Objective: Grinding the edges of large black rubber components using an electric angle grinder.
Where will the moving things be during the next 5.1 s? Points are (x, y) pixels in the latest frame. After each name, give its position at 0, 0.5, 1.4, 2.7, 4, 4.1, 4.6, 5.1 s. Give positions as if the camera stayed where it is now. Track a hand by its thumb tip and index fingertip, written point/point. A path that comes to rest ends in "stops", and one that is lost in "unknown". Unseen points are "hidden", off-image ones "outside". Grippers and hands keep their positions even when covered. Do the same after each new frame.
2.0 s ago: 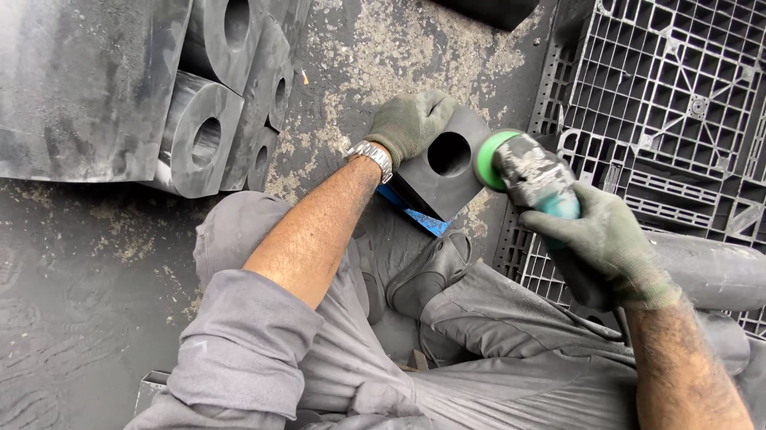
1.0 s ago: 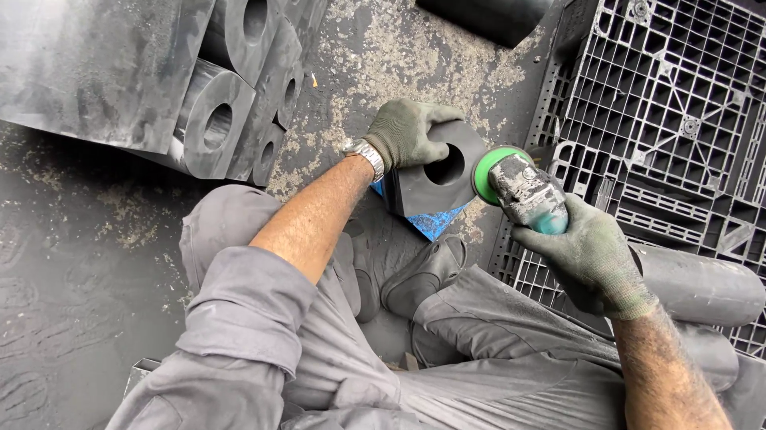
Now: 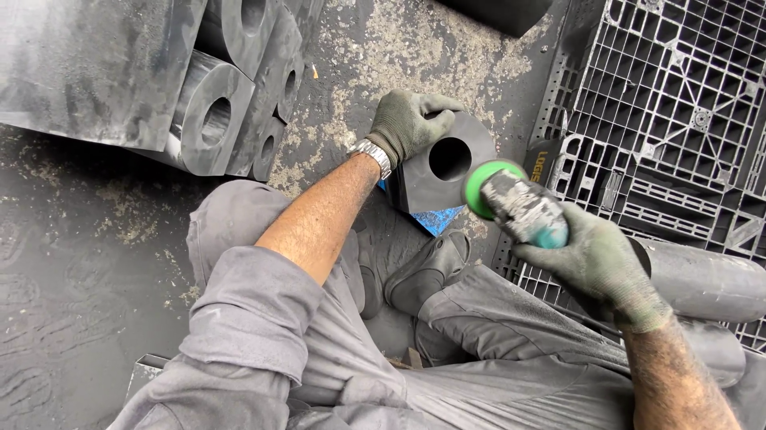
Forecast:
angle grinder with green disc: (527, 215) (520, 217) (499, 210) (547, 188) (529, 209) (550, 202) (532, 219) (521, 226)
left hand: (450, 116)/(456, 107) (448, 113)/(456, 107) (446, 116)/(455, 108) (430, 158)/(439, 73) (435, 163)/(446, 85) stops
right hand: (515, 254)/(538, 208) (516, 255)/(537, 213) (501, 246)/(515, 208) (533, 230)/(551, 183) (523, 251)/(541, 213) (531, 247)/(552, 214) (520, 261)/(533, 214) (516, 268)/(528, 222)

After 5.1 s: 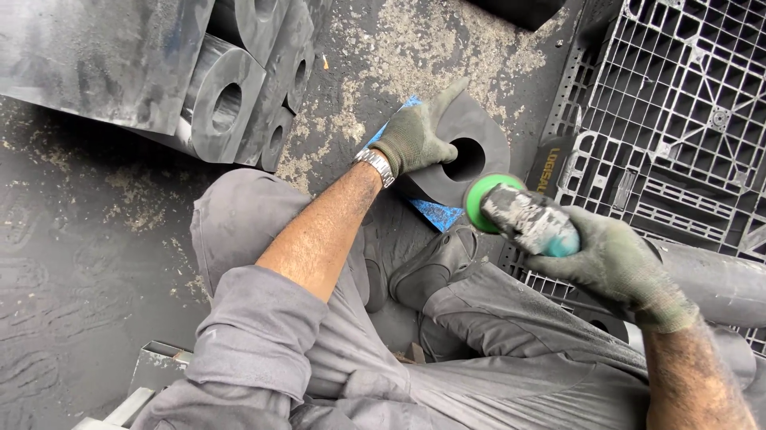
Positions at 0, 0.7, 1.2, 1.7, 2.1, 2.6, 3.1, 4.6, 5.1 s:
angle grinder with green disc: (534, 223) (552, 220) (548, 212) (539, 214) (520, 204) (513, 205) (536, 203) (513, 222) (517, 215)
left hand: (449, 155)/(463, 74) (446, 154)/(460, 75) (457, 144)/(458, 75) (459, 116)/(456, 81) (451, 103)/(456, 83) (441, 93)/(453, 87) (447, 98)/(453, 88) (475, 132)/(485, 103) (475, 125)/(484, 105)
right hand: (527, 266)/(540, 219) (542, 264)/(554, 218) (535, 257)/(550, 213) (524, 257)/(541, 209) (514, 253)/(533, 209) (504, 252)/(522, 207) (530, 249)/(551, 213) (514, 264)/(527, 219) (519, 260)/(532, 214)

